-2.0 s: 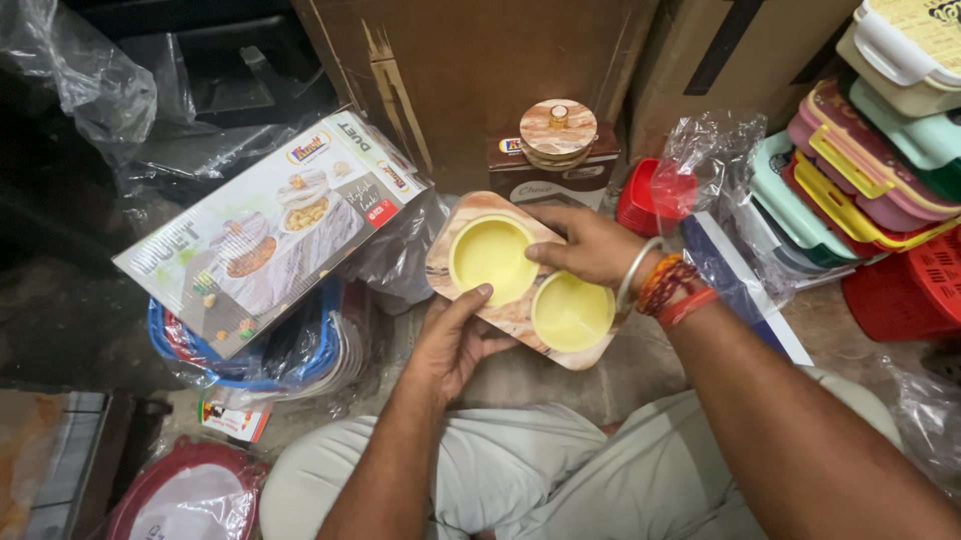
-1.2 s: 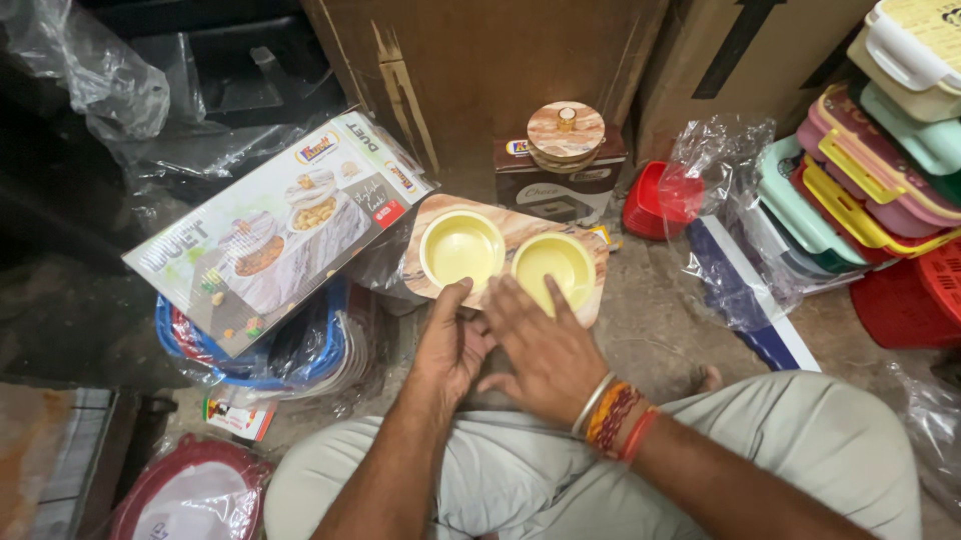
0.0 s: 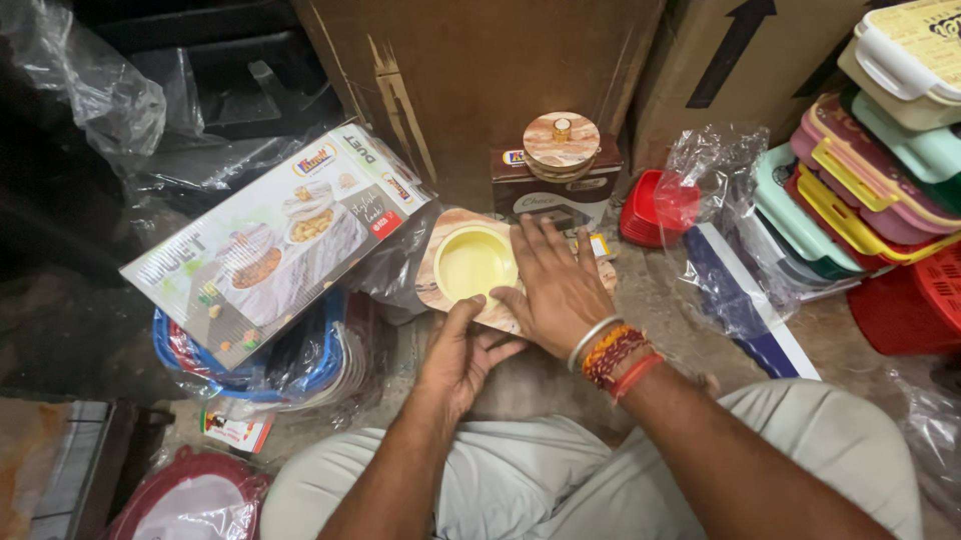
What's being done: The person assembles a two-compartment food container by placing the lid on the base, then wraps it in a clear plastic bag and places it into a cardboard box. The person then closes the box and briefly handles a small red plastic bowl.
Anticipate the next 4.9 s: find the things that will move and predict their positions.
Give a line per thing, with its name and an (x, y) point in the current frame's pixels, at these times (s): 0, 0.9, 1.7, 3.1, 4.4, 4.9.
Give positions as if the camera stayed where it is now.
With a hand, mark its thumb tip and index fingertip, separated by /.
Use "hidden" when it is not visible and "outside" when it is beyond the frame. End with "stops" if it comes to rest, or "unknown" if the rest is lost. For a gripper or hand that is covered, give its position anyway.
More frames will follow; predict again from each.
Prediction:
marble-patterned two-compartment container base: (514, 270) (534, 304) (541, 284) (547, 309) (561, 307) (557, 291)
left hand: (477, 300)/(475, 283) (505, 318)/(498, 293) (403, 282)/(453, 279) (507, 348)/(469, 300) (507, 347)/(483, 305) (516, 337)/(485, 301)
right hand: (497, 291)/(521, 229) (488, 240)/(493, 207) (600, 258)/(578, 260) (639, 252)/(606, 292) (483, 382)/(501, 305) (529, 325)/(573, 252)

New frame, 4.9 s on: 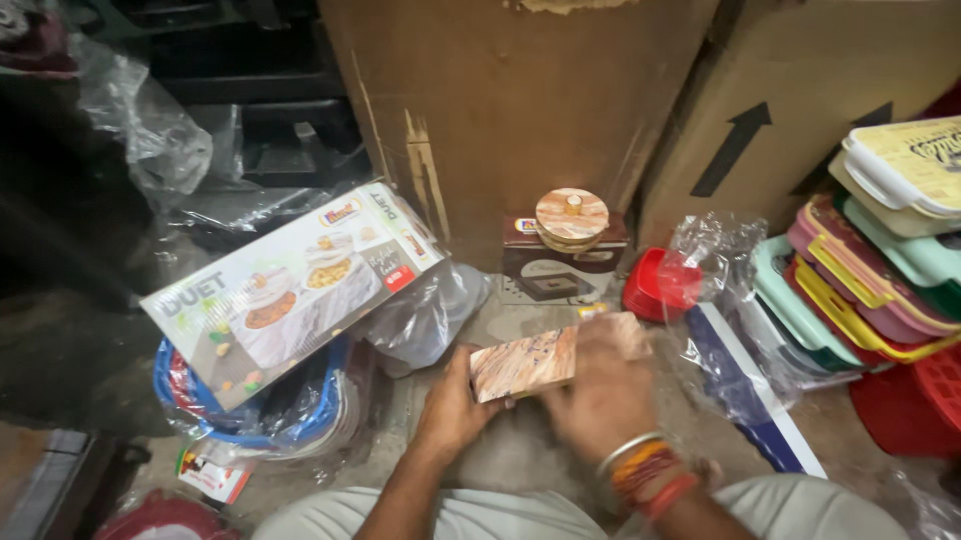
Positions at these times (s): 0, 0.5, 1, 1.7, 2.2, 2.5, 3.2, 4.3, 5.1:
marble-patterned two-compartment container base: (556, 357) (550, 351) (541, 330) (510, 326) (542, 322) (532, 331) (565, 349) (558, 337) (555, 333)
left hand: (512, 401)/(482, 360) (504, 400)/(477, 355) (504, 389)/(471, 328) (517, 370)/(480, 324) (517, 360)/(490, 324) (527, 372)/(498, 317) (538, 390)/(492, 310) (513, 384)/(480, 332) (524, 388)/(497, 317)
right hand: (525, 389)/(574, 319) (615, 358)/(645, 295) (589, 345)/(596, 275) (498, 374)/(510, 299) (458, 437)/(474, 341) (539, 347)/(571, 274) (579, 327)/(563, 304) (539, 383)/(515, 327) (598, 349)/(590, 275)

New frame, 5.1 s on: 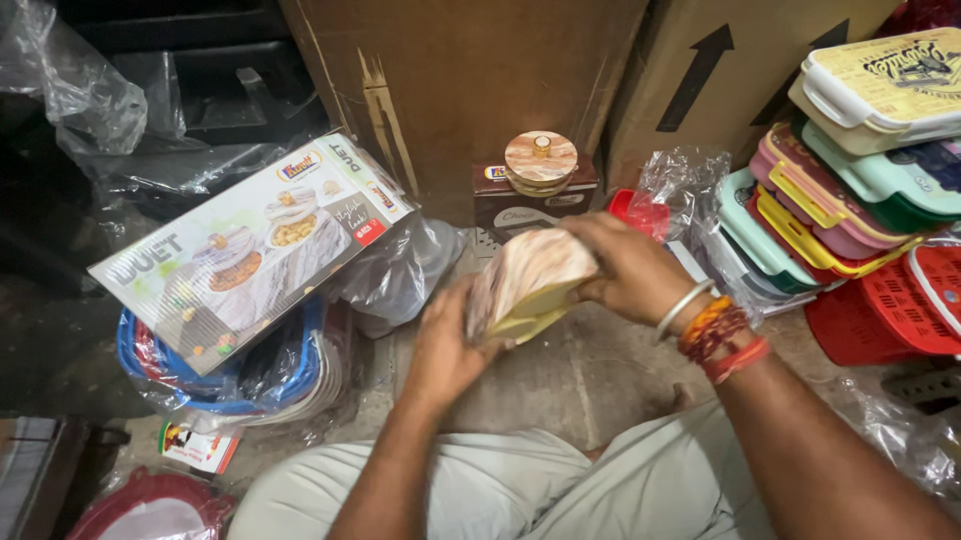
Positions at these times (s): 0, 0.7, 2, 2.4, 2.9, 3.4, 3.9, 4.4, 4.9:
marble-patterned two-compartment container base: (532, 285) (515, 296) (525, 275) (523, 294) (529, 299) (524, 274) (523, 268) (519, 259) (541, 263)
left hand: (504, 341)/(473, 274) (512, 316)/(473, 269) (431, 285)/(464, 261) (457, 282)/(446, 260) (475, 294)/(455, 266) (461, 281)/(438, 255) (459, 282)/(435, 255) (459, 275)/(434, 248) (479, 279)/(452, 245)
right hand: (573, 297)/(563, 225) (539, 275)/(558, 210) (510, 342)/(499, 313) (532, 355)/(520, 331) (499, 388)/(475, 347) (511, 369)/(543, 370) (445, 377)/(438, 321) (510, 361)/(482, 330) (527, 363)/(501, 334)

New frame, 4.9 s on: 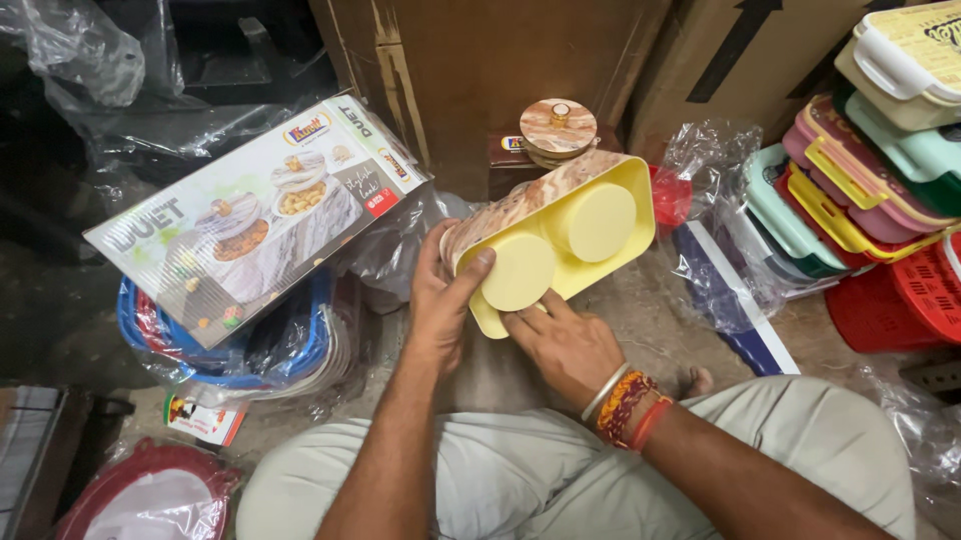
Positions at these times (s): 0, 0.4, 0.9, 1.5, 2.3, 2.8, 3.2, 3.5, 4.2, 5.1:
marble-patterned two-compartment container base: (551, 240) (548, 256) (539, 257) (464, 268) (502, 283) (529, 239) (517, 224) (514, 235) (530, 231) (534, 236)
left hand: (487, 256)/(460, 220) (474, 251)/(461, 224) (395, 223)/(444, 217) (470, 264)/(426, 233) (501, 274)/(473, 208) (498, 314)/(447, 234) (480, 275)/(447, 224) (474, 275)/(445, 226) (486, 278)/(465, 225) (486, 282)/(468, 231)
right hand: (533, 341)/(507, 312) (596, 312)/(576, 280) (598, 318)/(579, 307) (486, 343)/(487, 331) (561, 267)/(567, 227) (562, 231)/(543, 235) (573, 267)/(579, 253) (580, 291)/(554, 247) (558, 314)/(519, 283) (530, 321)/(525, 284)

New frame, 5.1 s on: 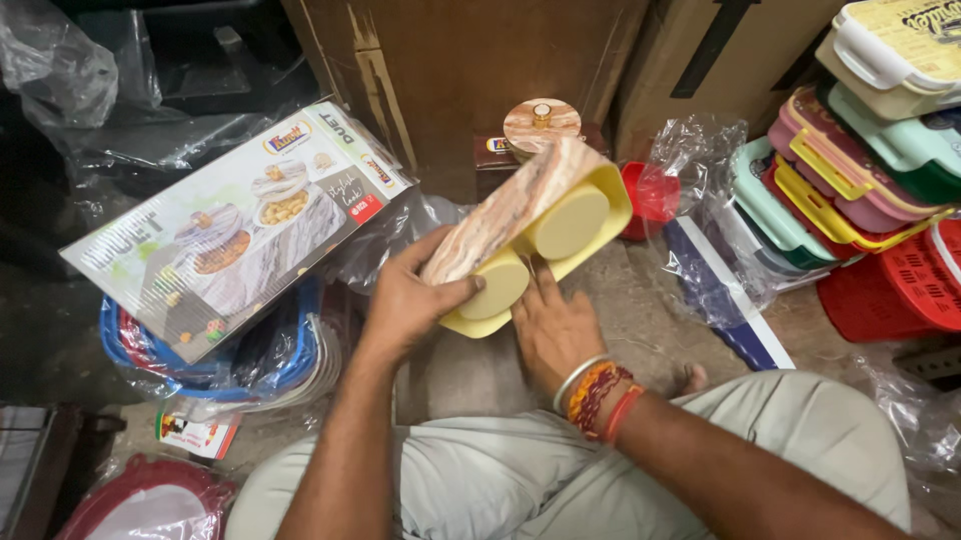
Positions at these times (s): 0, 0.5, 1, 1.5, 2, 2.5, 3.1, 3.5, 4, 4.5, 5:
marble-patterned two-compartment container base: (526, 235) (539, 225) (512, 201) (506, 213) (506, 238) (528, 252) (545, 267) (525, 261) (521, 250) (532, 266) (526, 277)
left hand: (480, 284)/(460, 232) (489, 280)/(465, 232) (471, 264)/(447, 221) (468, 266)/(434, 231) (461, 269)/(456, 245) (482, 292)/(472, 256) (450, 266)/(476, 291) (451, 264)/(458, 290) (442, 268)/(441, 291) (467, 287)/(433, 250) (421, 261)/(441, 253)
right hand: (526, 320)/(519, 283) (500, 358)/(477, 302) (483, 370)/(478, 314) (509, 354)/(495, 321) (554, 287)/(566, 217) (526, 349)/(526, 299) (492, 382)/(486, 370) (613, 232)/(587, 213) (485, 365)/(476, 367) (615, 257)/(605, 235) (601, 257)/(599, 248)

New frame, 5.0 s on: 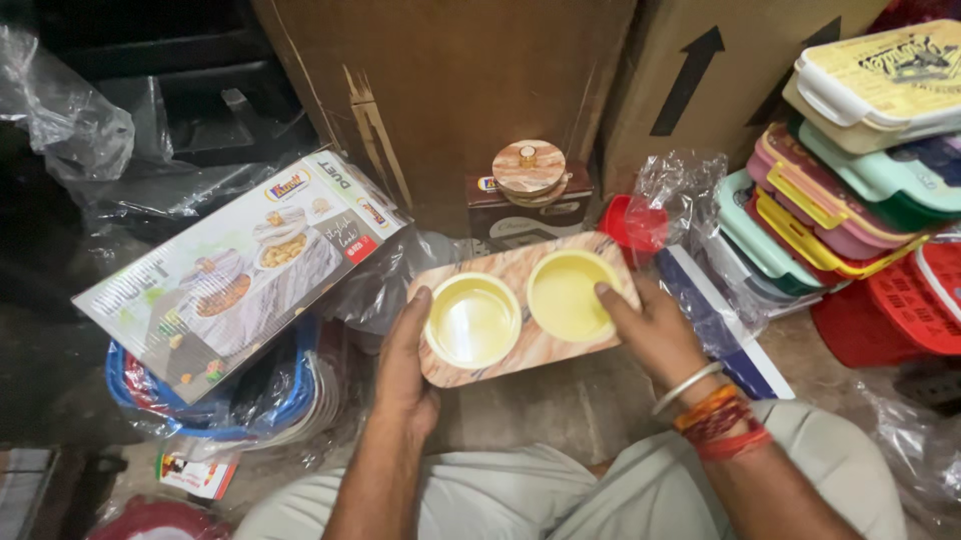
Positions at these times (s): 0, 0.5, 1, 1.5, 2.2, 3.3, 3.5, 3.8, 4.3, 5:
marble-patterned two-compartment container base: (524, 309) (538, 329) (557, 333) (548, 314) (564, 311) (557, 302) (547, 296) (551, 299) (544, 302) (542, 303)
round marble-patterned lid with knob: (529, 165) (529, 165) (520, 165) (489, 298) (486, 320) (481, 317) stops
round marble-patterned lid with knob: (532, 192) (532, 192) (532, 192) (532, 192) (532, 192) (532, 192) (532, 192) (538, 179) (547, 240) (560, 297)
left hand: (421, 296)/(441, 288) (450, 303)/(464, 301) (456, 307)/(478, 302) (458, 301)/(472, 296) (475, 290)/(489, 289) (465, 285)/(479, 281) (454, 286)/(469, 280) stops
right hand: (598, 288)/(596, 279) (566, 178)/(567, 164) (535, 170)/(540, 154) (525, 311)/(518, 278) (524, 318)/(517, 300) (519, 323)/(514, 291) (566, 202)/(563, 188) (563, 179)/(567, 164) (595, 241)/(588, 216) (595, 290)/(586, 276)

